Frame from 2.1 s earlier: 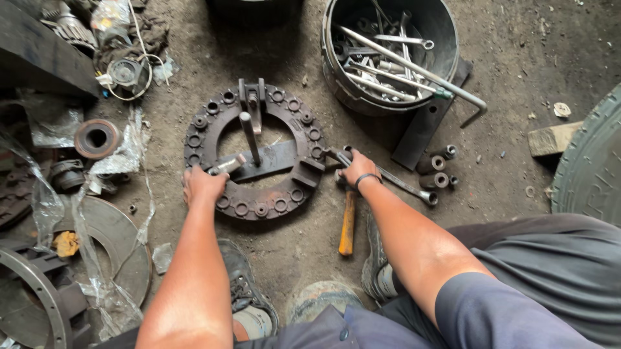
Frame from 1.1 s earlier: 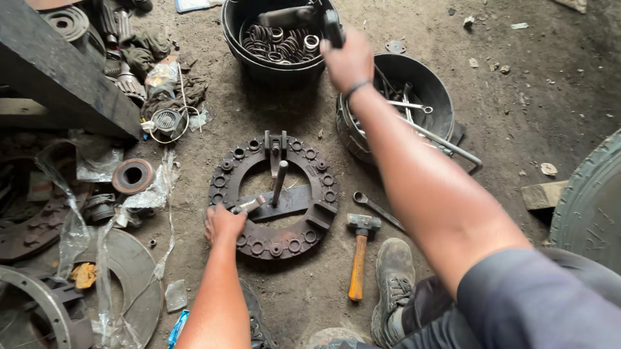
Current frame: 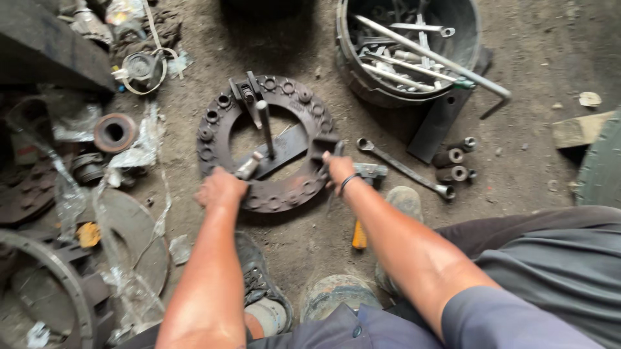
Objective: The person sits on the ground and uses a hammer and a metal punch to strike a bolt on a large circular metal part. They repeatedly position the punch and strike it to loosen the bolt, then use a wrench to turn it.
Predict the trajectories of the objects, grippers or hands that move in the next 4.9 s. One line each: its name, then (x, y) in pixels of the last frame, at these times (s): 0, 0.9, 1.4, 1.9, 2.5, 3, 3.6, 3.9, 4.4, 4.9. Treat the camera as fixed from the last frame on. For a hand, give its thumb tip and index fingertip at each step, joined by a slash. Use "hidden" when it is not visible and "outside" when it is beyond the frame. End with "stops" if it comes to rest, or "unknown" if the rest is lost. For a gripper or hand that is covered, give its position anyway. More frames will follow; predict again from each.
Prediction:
dark-handled metal punch: hidden (328, 217) (323, 218) (342, 187) (343, 181) (344, 179) (339, 180) (338, 182) (335, 182) (331, 177)
left hand: (245, 183)/(222, 177) (267, 197)/(267, 195) (261, 200)/(239, 169) (265, 201)/(254, 187) (303, 191)/(299, 185) (300, 187)/(301, 194) (293, 188)/(299, 189) (296, 190)/(300, 192) (297, 190)/(300, 196) (293, 194)/(294, 190)
right hand: (323, 155)/(323, 167) (308, 197)/(314, 203) (316, 188)/(316, 193) (325, 155)/(329, 164) (325, 172)/(329, 173) (328, 181)/(332, 182) (325, 185)/(332, 187) (325, 188)/(333, 188) (322, 189)/(331, 191) (317, 180)/(326, 185)

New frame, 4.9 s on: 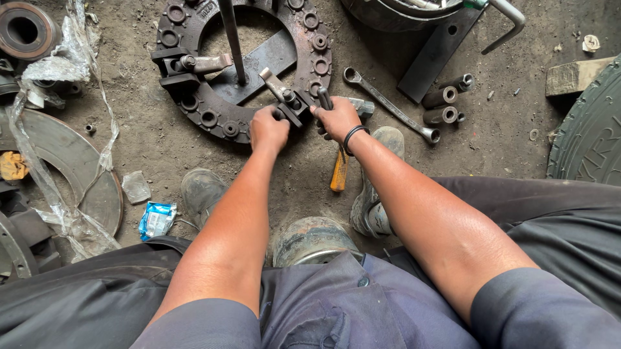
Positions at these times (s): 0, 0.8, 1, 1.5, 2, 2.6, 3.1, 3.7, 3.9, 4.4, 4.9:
dark-handled metal punch: (327, 107) (329, 107) (329, 106) (328, 85) (332, 108) (333, 118) (333, 122) (327, 129) (322, 146) (311, 157) (281, 156)
left hand: (282, 123)/(284, 119) (290, 125)/(282, 120) (289, 127)/(286, 124) (286, 126)/(284, 124) (287, 126)/(288, 122) (286, 124)/(286, 117) (281, 125)/(282, 127) (273, 128)/(273, 126) (292, 129)/(296, 129) (296, 132)/(296, 133) (276, 136)/(281, 136)
right hand: (311, 109)/(321, 116) (314, 110)/(324, 117) (314, 109)/(324, 116) (318, 82)/(321, 95) (345, 96)/(344, 98) (347, 111)/(344, 110) (347, 114)/(344, 112) (344, 128)/(341, 125) (336, 155)/(330, 154) (321, 169)/(317, 170) (345, 143)/(355, 141)

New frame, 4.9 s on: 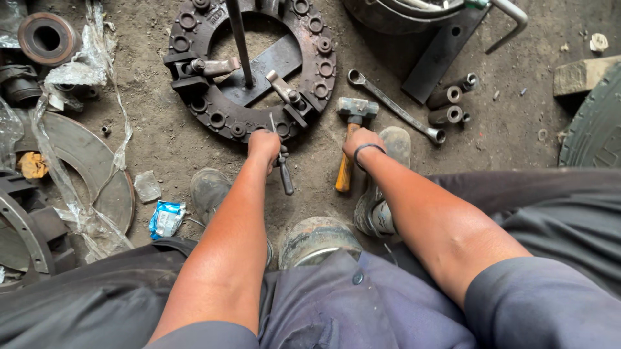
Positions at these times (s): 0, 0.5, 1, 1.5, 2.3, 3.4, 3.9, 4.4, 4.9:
hammer with orange handle: (350, 144) (378, 139) (341, 143) (339, 142) (332, 147) (331, 150) (333, 149) (330, 153) (325, 156)
dark-handled metal punch: (281, 158) (243, 130) (256, 106) (251, 110) stops
left hand: (277, 138)/(282, 138) (250, 101)/(246, 105) (262, 112)/(260, 111) (256, 121)/(250, 117) stops
right hand: (346, 145)/(357, 143) (363, 129)/(374, 125) (329, 147)/(326, 145) (328, 145)/(325, 142) (320, 151)/(317, 149) (321, 154)/(318, 150) (322, 151)/(320, 148) (318, 153)/(317, 149) (314, 154)/(315, 150)

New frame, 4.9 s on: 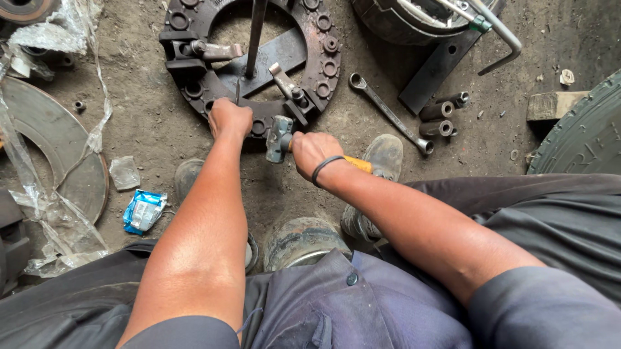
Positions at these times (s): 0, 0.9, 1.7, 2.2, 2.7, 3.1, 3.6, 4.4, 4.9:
hammer with orange handle: (318, 154) (336, 165) (339, 171) (338, 171) (329, 169) (303, 161) (302, 162) (296, 161) (294, 161)
dark-handled metal punch: (238, 100) (270, 109) (274, 114) (280, 116) (237, 98) (219, 97) stops
left hand: (245, 110)/(238, 108) (282, 120)/(281, 124) (287, 123)/(281, 121) (285, 123)/(279, 116) (246, 108)/(243, 108) (227, 112)/(223, 108) (230, 113)/(225, 110) stops
right hand: (302, 151)/(303, 147) (322, 171)/(323, 168) (323, 175)/(324, 170) (322, 175)/(323, 170) (315, 169)/(313, 160) (295, 162)/(299, 149) (288, 161)/(296, 149) (277, 158)/(289, 144) (276, 160)/(287, 147)

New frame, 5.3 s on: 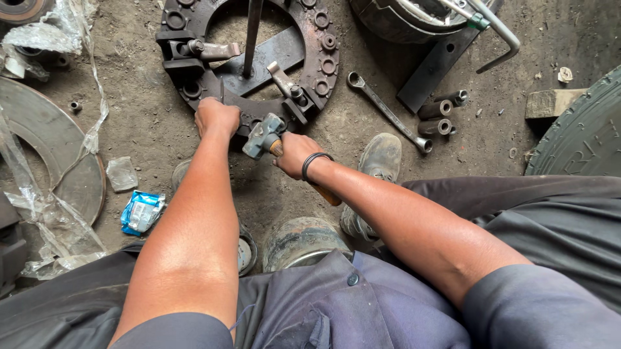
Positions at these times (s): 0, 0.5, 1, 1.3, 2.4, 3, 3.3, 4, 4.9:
hammer with orange handle: (294, 162) (296, 155) (311, 170) (325, 172) (332, 166) stops
dark-handled metal punch: (222, 97) (223, 96) (253, 93) (275, 108) (252, 110) (271, 55) (289, 67) (287, 68) (277, 62)
left hand: (235, 112)/(226, 109) (234, 110)/(225, 108) (267, 108)/(265, 105) (283, 120)/(283, 115) (263, 125)/(265, 121) (295, 57)/(280, 72) (312, 72)/(306, 67) (307, 71)/(311, 66) (300, 61)/(298, 63)
right hand: (275, 161)/(286, 148) (277, 153)/(289, 143) (306, 180)/(307, 175) (322, 178)/(318, 171) (321, 173)/(320, 170) stops

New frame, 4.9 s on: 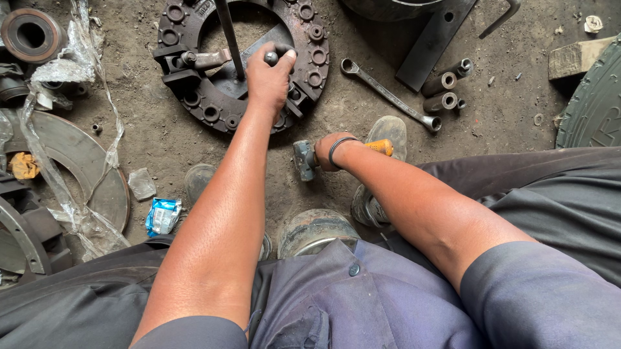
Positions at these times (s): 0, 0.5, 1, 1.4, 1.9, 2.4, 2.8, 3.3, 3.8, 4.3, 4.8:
hammer with orange handle: (342, 154) (342, 155) (341, 155) (342, 155) (341, 156) (365, 92) (348, 65) (320, 74) (348, 88) (348, 147) (344, 148)
dark-handled metal punch: (272, 59) (270, 57) (270, 58) (269, 58) (269, 58) (280, 61) (280, 58) (281, 57) (274, 110) (279, 141) (282, 116)
left hand: (293, 54)/(292, 57) (292, 52)/(291, 54) (291, 54)/(291, 58) (290, 53)/(291, 57) (290, 53)/(291, 56) (301, 59)/(299, 55) (302, 57)/(304, 52) (299, 61)/(302, 67) (280, 80)/(278, 83) (292, 120)/(292, 118) (291, 120)/(290, 113)
right hand: (330, 163)/(329, 158) (330, 164)/(329, 158) (331, 164)/(330, 159) (330, 164)/(330, 159) (329, 164)/(330, 160) (358, 112)/(362, 102) (316, 54)/(321, 52) (292, 58)/(291, 52) (325, 73)/(332, 73) (333, 148)/(343, 147) (329, 148)/(341, 144)

